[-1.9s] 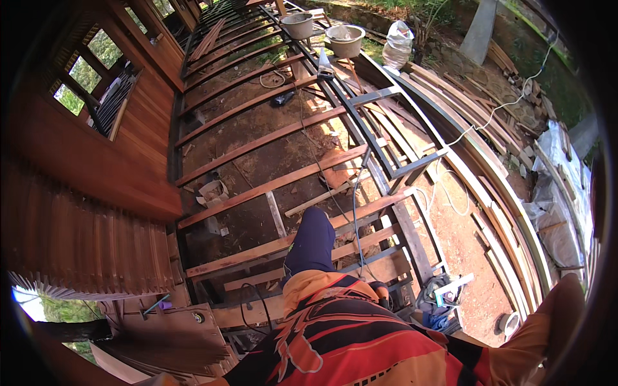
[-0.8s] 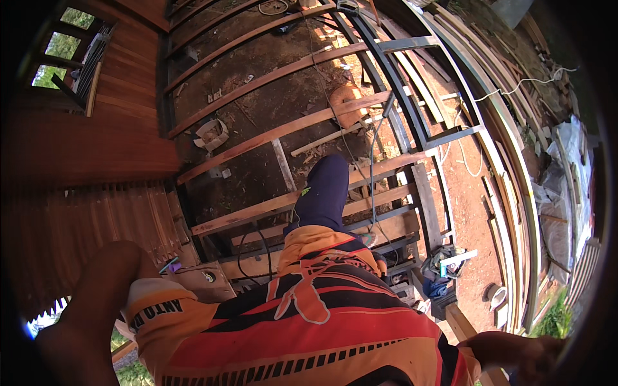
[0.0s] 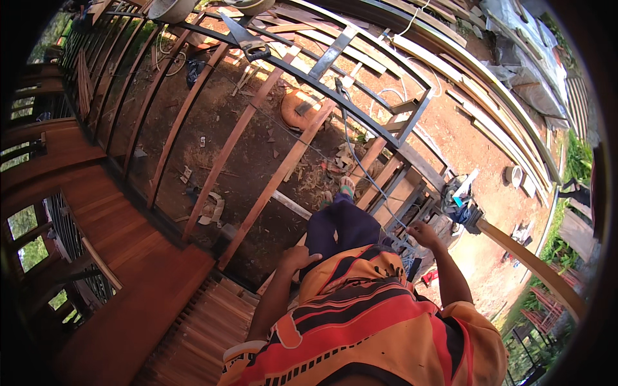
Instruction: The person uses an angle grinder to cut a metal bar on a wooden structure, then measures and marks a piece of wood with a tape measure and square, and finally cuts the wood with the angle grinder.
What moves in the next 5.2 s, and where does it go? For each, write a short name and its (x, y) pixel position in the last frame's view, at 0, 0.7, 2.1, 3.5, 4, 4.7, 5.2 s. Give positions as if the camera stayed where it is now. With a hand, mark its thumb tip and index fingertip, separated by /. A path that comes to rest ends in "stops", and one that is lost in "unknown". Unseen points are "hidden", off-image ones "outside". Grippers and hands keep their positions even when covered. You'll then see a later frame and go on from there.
welding electrode holder with blue cable: (341, 90) (341, 90) (355, 109) (378, 156) (377, 153) (372, 120) (360, 118)
left hand: (318, 252)/(306, 253) (280, 233)/(270, 228) (311, 135)/(311, 127) (360, 126)/(362, 124) (359, 120)/(364, 112) (347, 118)/(355, 102) (352, 121)/(347, 109)
right hand: (406, 230)/(411, 229) (334, 255)/(336, 248) (351, 129)/(360, 128) (370, 171)/(380, 174) (368, 168)/(375, 168) (364, 126)/(375, 125) (352, 127)/(364, 124)

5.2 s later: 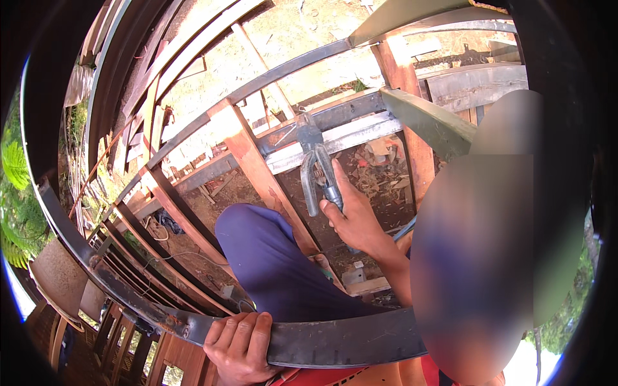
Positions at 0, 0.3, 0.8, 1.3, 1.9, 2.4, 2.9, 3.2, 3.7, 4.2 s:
welding electrode holder with blue cable: (318, 162) (304, 160) (298, 171) (302, 171) (291, 179) (287, 173) (305, 172) (300, 173) (304, 172) (308, 166)
left hand: (302, 354)/(265, 312) (276, 335)/(259, 314) (297, 348)/(267, 311) (279, 329)/(273, 311) (280, 334)/(272, 312) (283, 338)/(272, 310) (285, 338)/(270, 310) (287, 339)/(273, 310) (281, 332)/(276, 310) (279, 333)/(275, 312)
right hand: (327, 201)/(337, 159) (309, 201)/(321, 158) (307, 201)/(316, 161) (309, 205)/(318, 166) (312, 208)/(306, 164) (312, 207)/(308, 164) (309, 205)/(319, 166) (307, 206)/(315, 168) (311, 206)/(318, 170) (312, 202)/(322, 166)

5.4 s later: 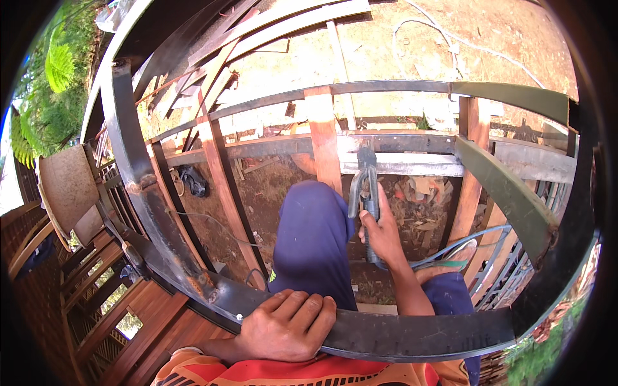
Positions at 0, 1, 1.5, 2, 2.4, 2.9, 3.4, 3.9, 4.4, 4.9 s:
welding electrode holder with blue cable: (367, 185) (439, 189) (446, 186) (449, 186) (430, 189) (447, 185) (449, 188) (450, 187) (451, 188) (446, 185)
left hand: (320, 319)/(325, 301) (326, 327)/(337, 303) stops
right hand: (364, 214)/(378, 184) (450, 236)/(452, 193) (454, 228)/(458, 188) (457, 228)/(464, 189) (453, 234)/(444, 193) (457, 231)/(460, 190) (459, 232)/(462, 191) (460, 231)/(463, 190) (459, 231)/(463, 191) (455, 232)/(457, 190)

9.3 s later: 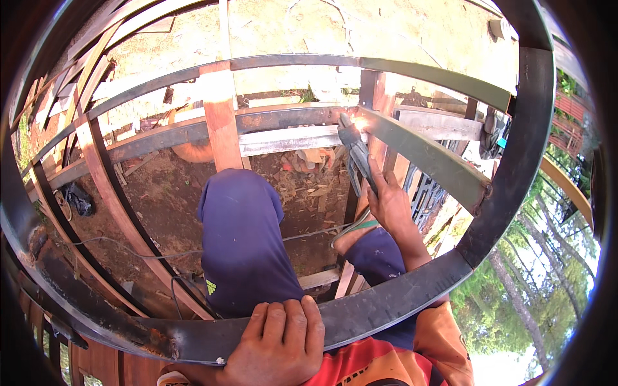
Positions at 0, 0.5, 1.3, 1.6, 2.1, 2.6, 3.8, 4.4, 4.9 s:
welding electrode holder with blue cable: (357, 152) (356, 153) (363, 153) (358, 161) (354, 153) (356, 153) (340, 172) (353, 235) (371, 241)
left hand: (307, 329)/(306, 302) (304, 329)/(305, 301) (308, 329)/(305, 302) (307, 330)/(304, 302) (304, 326)/(306, 302) (303, 330)/(305, 301) (282, 331)/(294, 294) (268, 300)/(268, 293) unknown
right hand: (372, 194)/(372, 157) (372, 193)/(371, 157) (374, 192)/(378, 157) (371, 191)/(372, 156) (371, 195)/(369, 158) (371, 192)/(371, 157) (352, 205)/(365, 176) (350, 262)/(357, 250) (365, 249)/(372, 232)

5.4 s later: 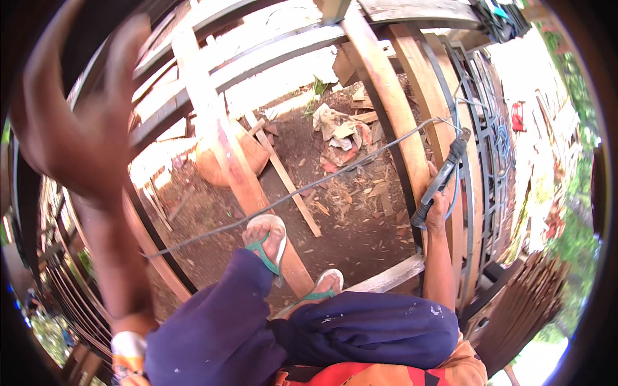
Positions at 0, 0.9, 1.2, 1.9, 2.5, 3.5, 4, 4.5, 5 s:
welding electrode holder with blue cable: (444, 174) (425, 161) (424, 170) (426, 173) (424, 174) (235, 142) (211, 129) stops
right hand: (432, 187)/(429, 165) (418, 183)/(415, 171) (415, 190)/(413, 175) (418, 189)/(417, 173) (418, 189)/(414, 176) (224, 155)/(247, 146) (200, 146)/(225, 135) stops

